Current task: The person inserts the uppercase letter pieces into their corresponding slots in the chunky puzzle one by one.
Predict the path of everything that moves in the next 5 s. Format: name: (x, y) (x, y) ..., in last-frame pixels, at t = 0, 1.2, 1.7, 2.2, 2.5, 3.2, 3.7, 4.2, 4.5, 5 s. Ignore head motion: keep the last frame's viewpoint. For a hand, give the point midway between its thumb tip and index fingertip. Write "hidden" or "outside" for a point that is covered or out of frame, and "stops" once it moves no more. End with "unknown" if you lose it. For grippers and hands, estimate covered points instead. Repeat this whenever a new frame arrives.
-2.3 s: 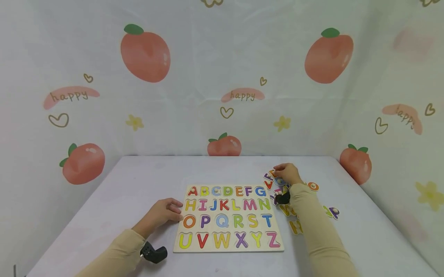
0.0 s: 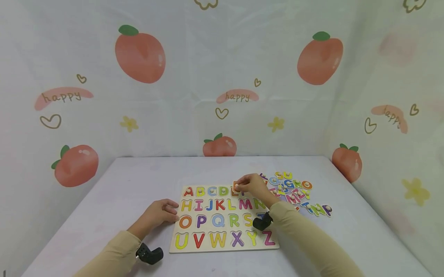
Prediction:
purple letter F piece: (264, 177) (264, 177) (264, 177) (264, 177) (264, 177) (264, 177) (264, 177) (263, 175) (263, 175) (265, 167)
right hand: (234, 188) (231, 192) (234, 187) (268, 172) (279, 172) (274, 170) (263, 173) (262, 177) (262, 176) (264, 168)

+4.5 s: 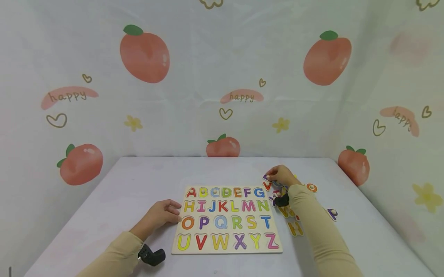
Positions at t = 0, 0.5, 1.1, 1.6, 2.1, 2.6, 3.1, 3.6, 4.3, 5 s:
purple letter F piece: (266, 177) (269, 169) (255, 181) (247, 190) stops
right hand: (266, 178) (268, 169) (254, 182) (246, 191) (246, 193) (245, 193) (246, 192) (268, 177) (294, 176) (291, 184)

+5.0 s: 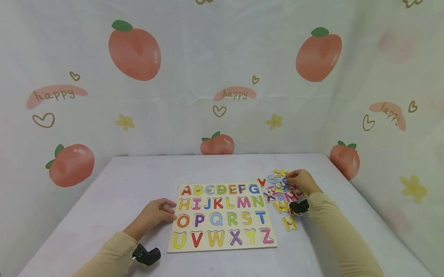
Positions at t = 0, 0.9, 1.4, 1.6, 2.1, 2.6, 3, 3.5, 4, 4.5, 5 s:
blue letter G piece: (286, 181) (286, 174) (269, 173) (262, 177) (254, 186) stops
right hand: (285, 180) (284, 174) (267, 174) (260, 177) (252, 185) (251, 189) (250, 190) (251, 188) (272, 175) (297, 175) (297, 191)

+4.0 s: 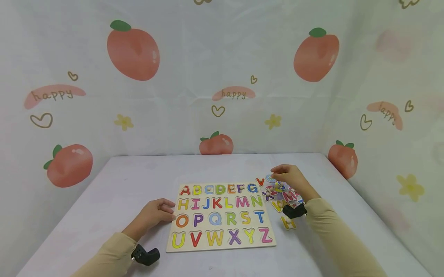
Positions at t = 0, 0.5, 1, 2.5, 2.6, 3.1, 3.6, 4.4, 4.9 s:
yellow letter H piece: (288, 222) (288, 222) (288, 222) (287, 221) (285, 219) (258, 198) (219, 191) (183, 201) (182, 204)
right hand: (271, 174) (295, 174) (295, 191) (286, 223) (284, 221) (257, 200) (217, 193) (181, 203) (179, 206)

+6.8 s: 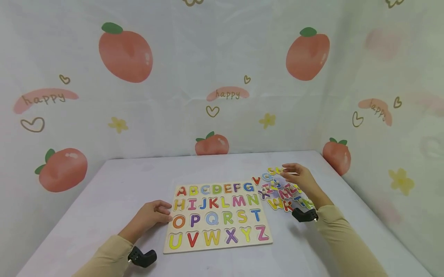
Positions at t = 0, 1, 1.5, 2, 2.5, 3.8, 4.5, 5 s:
pink letter I piece: (266, 188) (266, 188) (266, 187) (267, 186) (260, 182) (193, 202) stops
right hand: (281, 170) (265, 188) (266, 190) (267, 188) (259, 182) (193, 203) (188, 206) (188, 207)

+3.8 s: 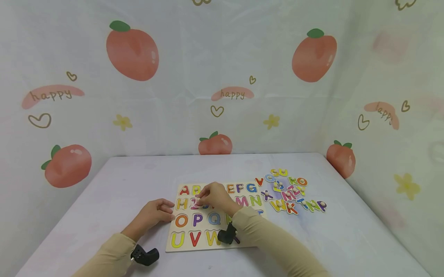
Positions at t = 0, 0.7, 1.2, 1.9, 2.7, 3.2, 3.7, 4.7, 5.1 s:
blue letter J piece: (280, 185) (280, 185) (280, 185) (280, 185) (280, 185) (280, 185) (280, 185) (277, 173) (255, 172)
right hand: (196, 203) (191, 205) (190, 206) (217, 184) (275, 170) (279, 180) (279, 185) (274, 174) (252, 173)

